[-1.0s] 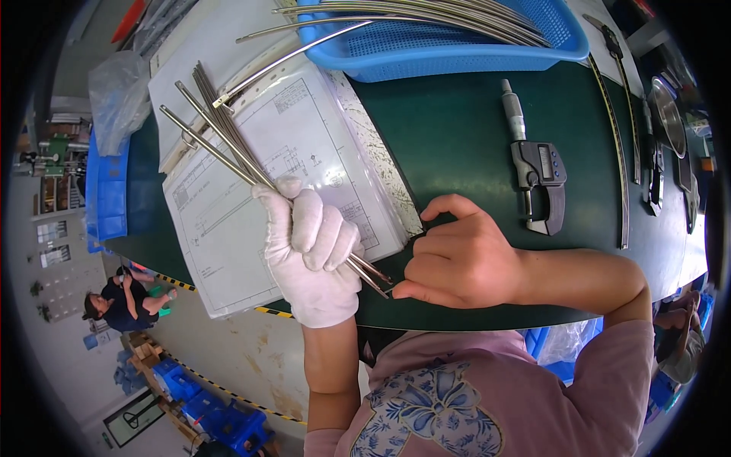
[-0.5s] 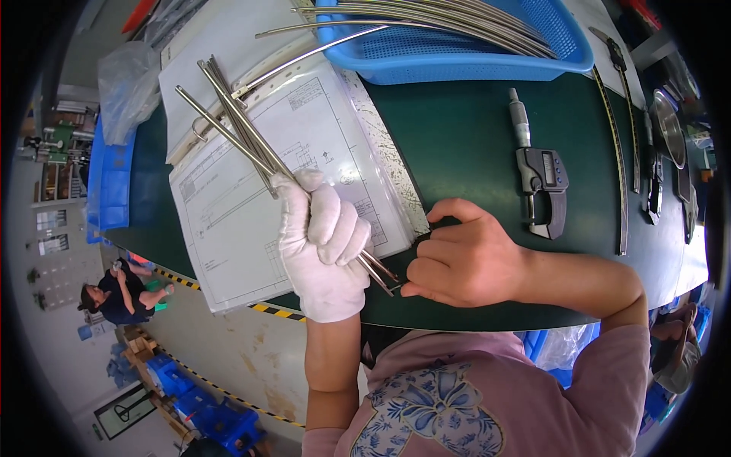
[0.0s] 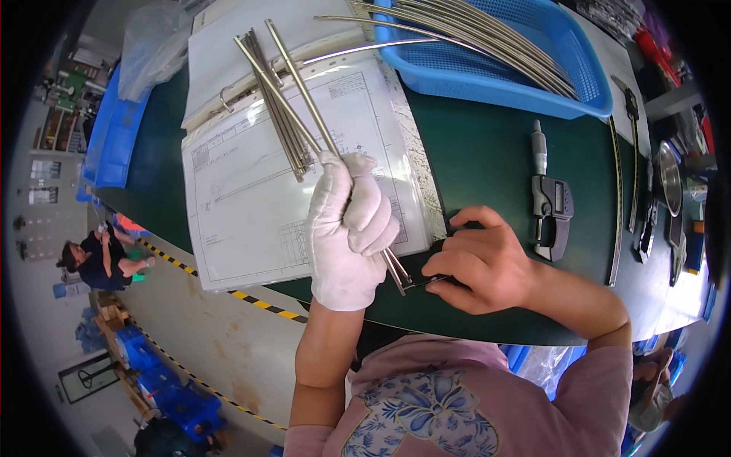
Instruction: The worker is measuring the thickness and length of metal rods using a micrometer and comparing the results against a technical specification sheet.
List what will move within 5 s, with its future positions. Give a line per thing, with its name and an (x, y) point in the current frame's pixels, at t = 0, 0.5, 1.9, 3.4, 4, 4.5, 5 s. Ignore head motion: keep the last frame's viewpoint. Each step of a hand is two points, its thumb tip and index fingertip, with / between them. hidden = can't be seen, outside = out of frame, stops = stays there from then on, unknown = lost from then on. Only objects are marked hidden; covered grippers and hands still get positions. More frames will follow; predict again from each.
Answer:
pair of long steel rods: (329, 158) (314, 163) (324, 163) (313, 172) (315, 169) stops
small thin pin gauge: (427, 281) (444, 276) (462, 268) (450, 272) (443, 273) stops
left hand: (317, 162)/(360, 163) (331, 162)/(376, 162) (342, 150)/(389, 153) (335, 160)/(380, 160) stops
right hand: (434, 280)/(437, 272) (452, 282)/(456, 267) (457, 278)/(470, 264) (446, 282)/(455, 266) (445, 281)/(445, 267) (443, 287)/(441, 269) (439, 285)/(436, 270)

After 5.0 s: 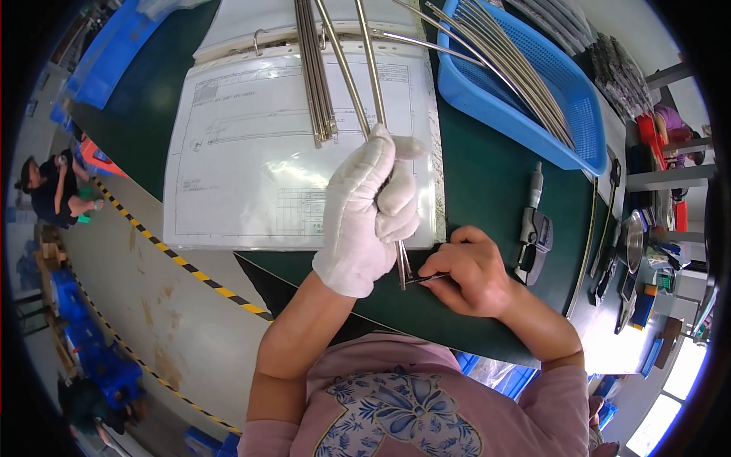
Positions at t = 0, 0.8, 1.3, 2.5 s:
pair of long steel rods: (376, 133) (381, 129) (369, 124) (276, 46)
small thin pin gauge: (429, 278) (415, 282) (419, 271) (401, 271)
left hand: (369, 135)/(417, 151) (369, 145)/(413, 160) (356, 147)/(400, 158) (405, 24)/(403, 43)
right hand: (422, 286)/(424, 271) (415, 291)/(422, 278) (422, 276)/(430, 270) (400, 278)/(405, 267)

